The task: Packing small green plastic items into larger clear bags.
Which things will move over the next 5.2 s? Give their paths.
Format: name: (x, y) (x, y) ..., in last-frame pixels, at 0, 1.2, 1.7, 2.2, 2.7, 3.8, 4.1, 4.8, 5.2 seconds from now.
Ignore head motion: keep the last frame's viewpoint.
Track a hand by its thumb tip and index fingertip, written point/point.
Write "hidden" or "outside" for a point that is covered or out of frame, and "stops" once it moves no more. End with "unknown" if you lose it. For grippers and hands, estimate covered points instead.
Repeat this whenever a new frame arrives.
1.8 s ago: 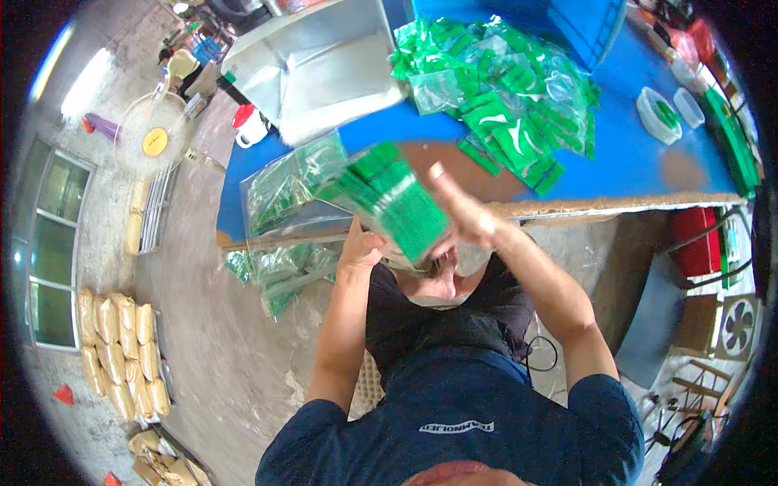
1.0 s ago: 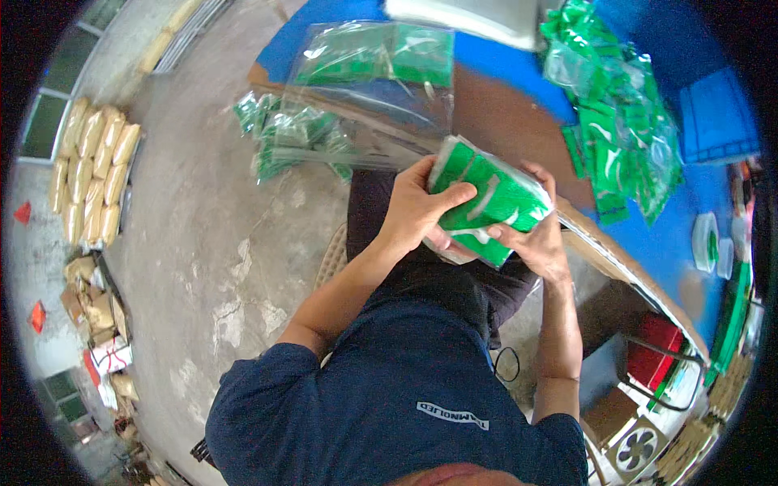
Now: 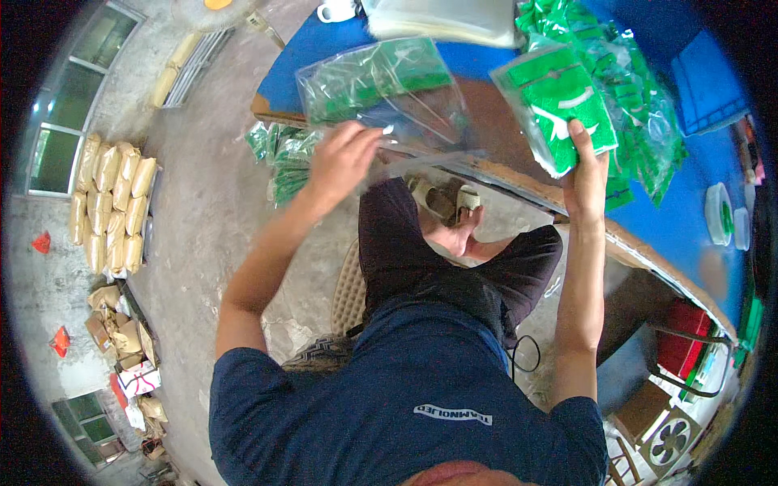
stack of green plastic packets: (558, 107) (420, 106) (428, 99) (409, 112) hidden hidden hidden hidden hidden
large clear plastic bag: (383, 107) (432, 104) (438, 109) (442, 113) (436, 126) (442, 132) (441, 125) (366, 95) (366, 95)
stack of green plastic packets: hidden hidden hidden hidden hidden hidden hidden (533, 144) (459, 174)
left hand: (378, 143)/(378, 133) (514, 115)/(507, 105) (373, 63)/(383, 61) (366, 68)/(376, 55) (392, 106)/(392, 60) (439, 123)/(455, 87) (427, 117)/(449, 89) (495, 188)/(511, 184) (457, 187)/(459, 173)
right hand: (570, 122)/(579, 106) (461, 89)/(449, 91) (442, 82)/(473, 84) (423, 116)/(457, 94) (447, 142)/(468, 126) (518, 173)/(526, 161) (549, 132)/(577, 112) (564, 166)/(554, 165) (492, 93)/(508, 84)

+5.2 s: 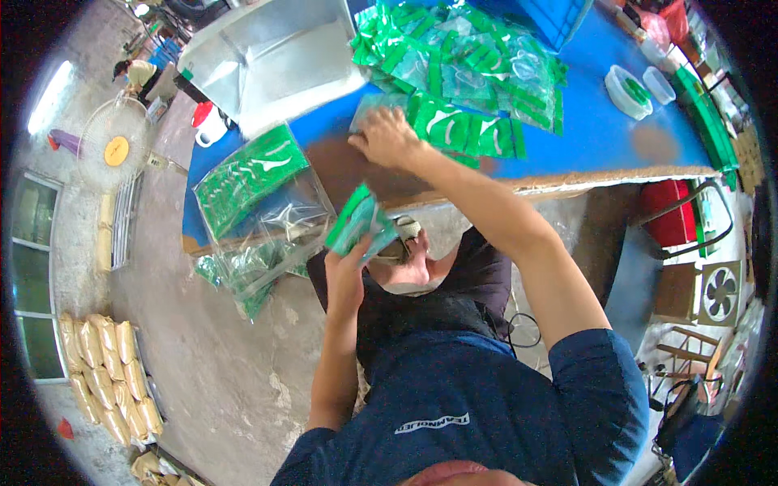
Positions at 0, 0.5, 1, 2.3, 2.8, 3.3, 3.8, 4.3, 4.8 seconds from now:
stack of green plastic packets: (361, 224) (369, 221) (376, 216) (364, 214) (377, 211) (360, 223) (363, 219) (358, 227) (360, 233)
left hand: (365, 236)/(362, 222) (373, 236)/(356, 220) (379, 237)/(387, 221) (373, 236)/(371, 218) (380, 245)/(372, 225) (365, 251)/(361, 232) (369, 239)/(368, 222) (364, 254)/(379, 224) (368, 255)/(374, 233)
right hand: (355, 134)/(365, 117) (411, 114)/(392, 85) (388, 81)/(386, 69) (418, 158)/(428, 146) (533, 91)/(520, 74) (437, 104)/(435, 113) (401, 172)/(394, 147) (424, 151)/(432, 134) (397, 173)/(392, 138)

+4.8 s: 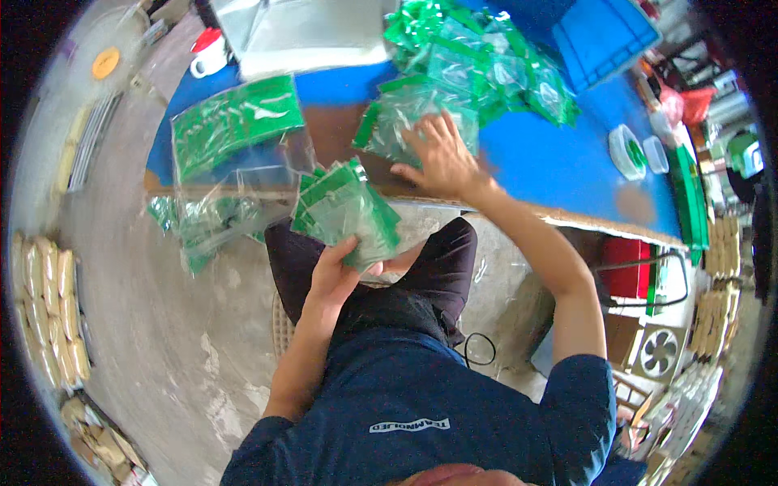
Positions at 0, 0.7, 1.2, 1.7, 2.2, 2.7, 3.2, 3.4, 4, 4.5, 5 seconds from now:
stack of green plastic packets: (346, 213) (349, 199) (359, 198) (340, 211) (338, 203) (337, 200) (318, 192) (309, 206) (317, 197) (316, 207) (317, 209)
left hand: (350, 238)/(360, 216) (349, 229)/(354, 208) (361, 232)/(359, 207) (341, 241)/(343, 214) (340, 227)/(348, 207) (334, 231)/(337, 205) (318, 230)/(319, 206) (314, 239)/(314, 210) (322, 238)/(324, 208) (321, 245)/(320, 213) unknown
right hand: (400, 162)/(406, 126) (431, 157)/(435, 131) (429, 130)/(441, 104) (388, 137)/(398, 109) (400, 135)/(408, 115) (407, 119)/(422, 106) (382, 127)/(396, 110) (366, 171)/(377, 158) (377, 184)/(378, 165) (422, 168)/(416, 150) (435, 178)/(446, 156)

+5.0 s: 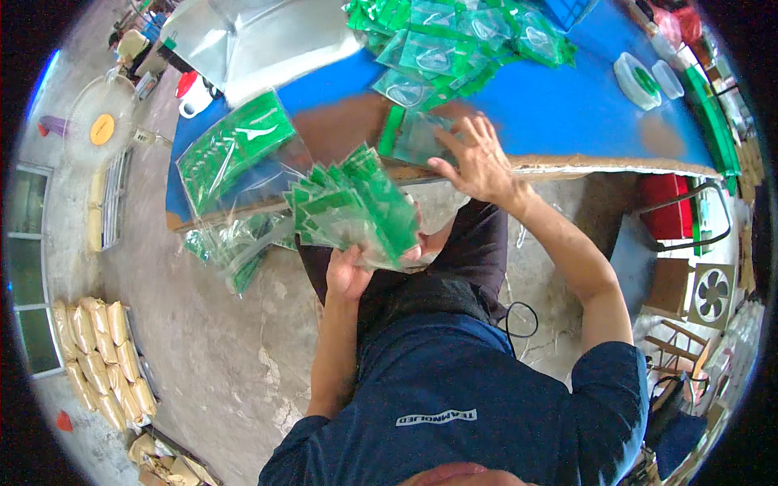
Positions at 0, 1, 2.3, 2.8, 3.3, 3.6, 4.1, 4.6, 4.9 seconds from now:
stack of green plastic packets: (332, 210) (334, 215) (328, 211) (330, 209) (337, 205) (331, 192) (320, 213) (341, 211) (326, 127)
right hand: (438, 153)/(444, 128) (409, 179)/(403, 146) (374, 162)/(380, 172) (389, 145)/(391, 126) (407, 94)/(412, 85) (389, 120)/(391, 127) (364, 178)/(362, 168) (412, 107)/(424, 98) (436, 92)/(413, 60)

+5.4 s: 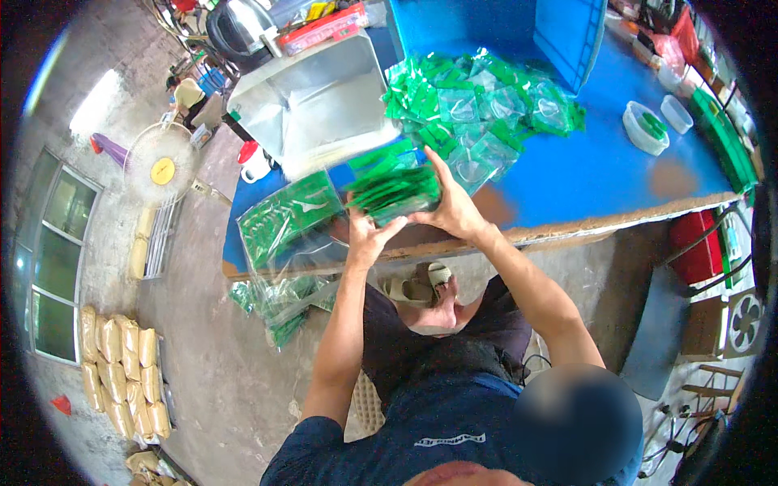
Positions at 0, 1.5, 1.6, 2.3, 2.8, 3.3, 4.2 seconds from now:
stack of green plastic packets: (393, 186) (398, 197) (399, 197) (401, 201) (401, 205) (388, 213) (423, 284)
left hand: (407, 223)/(382, 183) (334, 183)/(336, 176) (333, 176)/(336, 169) (332, 208)/(373, 184) (410, 228)/(372, 188) (407, 247)/(395, 208) (386, 271)/(405, 270)
right hand: (414, 224)/(429, 156) (412, 237)/(418, 178) (413, 237)/(419, 178) (410, 236)/(421, 180) (410, 237)/(413, 180) (413, 249)/(416, 198) (428, 305)/(429, 235)

